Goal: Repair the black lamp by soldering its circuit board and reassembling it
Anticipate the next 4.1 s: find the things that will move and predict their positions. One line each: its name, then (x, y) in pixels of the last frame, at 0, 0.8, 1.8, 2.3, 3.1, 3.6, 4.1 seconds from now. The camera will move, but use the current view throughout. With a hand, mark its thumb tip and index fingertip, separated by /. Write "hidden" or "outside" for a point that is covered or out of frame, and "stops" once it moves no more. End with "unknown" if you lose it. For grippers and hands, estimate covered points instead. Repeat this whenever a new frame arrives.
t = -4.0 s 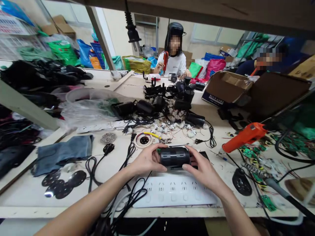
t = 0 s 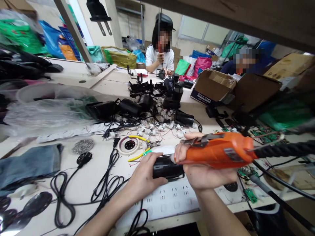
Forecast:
black lamp body with circuit board: (168, 169) (157, 171) (156, 173) (166, 168) (167, 173) (166, 169) (164, 164)
curved black lamp cover: (167, 166) (157, 168) (156, 169) (166, 164) (167, 168) (166, 165) (164, 161)
orange electric screwdriver: (216, 151) (165, 144) (178, 174) (226, 144) (233, 140) stops
black lamp power cord with plug: (139, 221) (139, 221) (139, 221) (139, 221) (135, 232) (163, 222) (187, 203)
left hand: (165, 178)/(164, 156) (164, 180)/(158, 156) (164, 179)/(158, 163) (166, 178)/(158, 161) (148, 182)/(147, 155) (160, 182)/(159, 160) (163, 181)/(156, 163)
right hand: (242, 162)/(190, 138) (178, 147)/(157, 141) (197, 178)/(167, 171) (244, 150)/(213, 134) outside (169, 210)/(171, 220) (184, 181)/(186, 185)

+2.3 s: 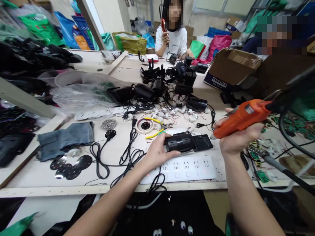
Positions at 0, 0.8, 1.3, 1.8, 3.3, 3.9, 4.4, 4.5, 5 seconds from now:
curved black lamp cover: (179, 140) (180, 144) (179, 141) (177, 138) (178, 136) (178, 137) (180, 137) (182, 137) (216, 136)
orange electric screwdriver: (243, 118) (248, 114) stops
black lamp power cord with plug: (157, 184) (154, 187) (178, 181) (198, 172) (196, 180) stops
left hand: (179, 152)/(171, 138) (164, 153)/(162, 132) (174, 154)/(172, 137) (176, 154)/(169, 139) (174, 156)/(168, 132) (174, 155)/(168, 132) (174, 153)/(165, 132) (175, 153)/(166, 132) (175, 152)/(167, 134)
right hand: (262, 122)/(228, 112) (162, 191)/(165, 198) (183, 170)/(184, 179) (195, 154)/(197, 159) (173, 150)/(178, 129) (175, 149)/(179, 130) (179, 149)/(184, 130) (182, 149)/(187, 130) (237, 133)/(220, 124)

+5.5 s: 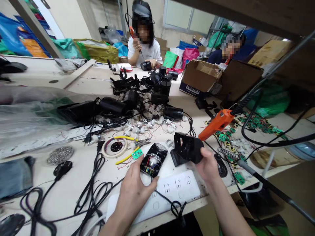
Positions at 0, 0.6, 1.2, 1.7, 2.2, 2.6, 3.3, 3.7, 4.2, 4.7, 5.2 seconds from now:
black lamp body with circuit board: (154, 161) (145, 160) stops
curved black lamp cover: (188, 147) (160, 128) (124, 161) (120, 170) (110, 194) (108, 203) (106, 206) (117, 208) (130, 205) (134, 205) (131, 201)
left hand: (153, 173)/(143, 156) (144, 156)/(133, 143) (111, 147)/(138, 143) (110, 157)/(135, 152) (90, 174)/(137, 165) (90, 179)/(136, 176) (81, 191)/(132, 190) (108, 178)/(142, 199) (122, 178)/(152, 197) (127, 176)/(154, 203) (123, 173)/(152, 187)
right hand: (200, 146)/(188, 137) (157, 143)/(157, 119) (197, 146)/(192, 144) (196, 155)/(196, 160) (187, 158)/(188, 161) (156, 173)/(153, 181) (138, 181)/(133, 189) (110, 187)/(117, 192) (120, 191)/(130, 196) (135, 184)/(141, 192) (150, 172)/(143, 178)

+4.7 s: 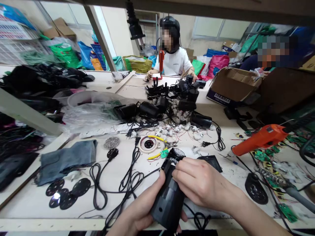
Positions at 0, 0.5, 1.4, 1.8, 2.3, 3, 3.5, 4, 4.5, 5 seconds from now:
curved black lamp cover: (169, 197) (168, 193) (157, 171) (157, 174) (156, 176) (151, 179) (150, 176) (152, 169) (174, 148) (181, 134)
left hand: (163, 170)/(187, 201) (161, 166)/(185, 186) (147, 154)/(171, 158) (145, 156)/(172, 159) (144, 158)/(172, 162) (141, 161)/(167, 165) (140, 158)/(164, 163) (141, 155)/(165, 157) (166, 136)/(180, 140) (176, 125)/(186, 130)
right hand: (177, 177)/(179, 186) (190, 170)/(182, 174) (202, 170)/(202, 177) (187, 179)/(181, 181) (178, 185)/(171, 186) (173, 185)/(168, 186) (168, 183)/(162, 184) (175, 186)/(162, 178) (176, 169)/(177, 130) (183, 150)/(185, 118)

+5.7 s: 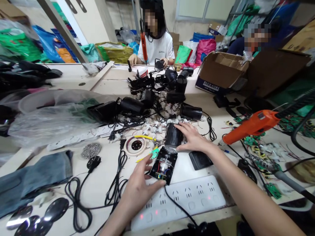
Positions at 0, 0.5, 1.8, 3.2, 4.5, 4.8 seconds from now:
black lamp power cord with plug: (198, 227) (198, 227) (198, 218) (230, 206) (220, 205) (224, 212)
left hand: (163, 178)/(151, 156) (160, 177)/(153, 160) (166, 179)/(157, 154) (160, 190)/(158, 158) (161, 190)/(160, 159) (161, 179)/(155, 157)
right hand: (177, 149)/(174, 125) (183, 165)/(177, 160) outside/(193, 222) (230, 194)/(224, 178) (219, 189)/(209, 181) (236, 198)/(229, 192)

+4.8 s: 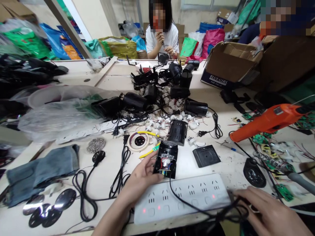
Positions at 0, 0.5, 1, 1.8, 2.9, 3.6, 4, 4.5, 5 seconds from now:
black lamp power cord with plug: (229, 212) (224, 183) (224, 183) (224, 183) (217, 188) (222, 216) (223, 221) (222, 213) (220, 210)
left hand: (163, 175)/(157, 153) (168, 174)/(159, 149) (167, 177)/(163, 150) (168, 174)/(165, 151) (163, 177)/(159, 147) (156, 154)/(160, 147) (154, 154)/(160, 150) (156, 154)/(163, 153) (157, 154)/(162, 153)
right hand: (243, 199)/(234, 192) (176, 173)/(169, 177) (177, 170)/(171, 177) (178, 170)/(171, 175) (244, 180)/(237, 169) (232, 188)/(221, 185) (229, 190)/(216, 188) (228, 192)/(217, 189) (227, 192)/(219, 190)

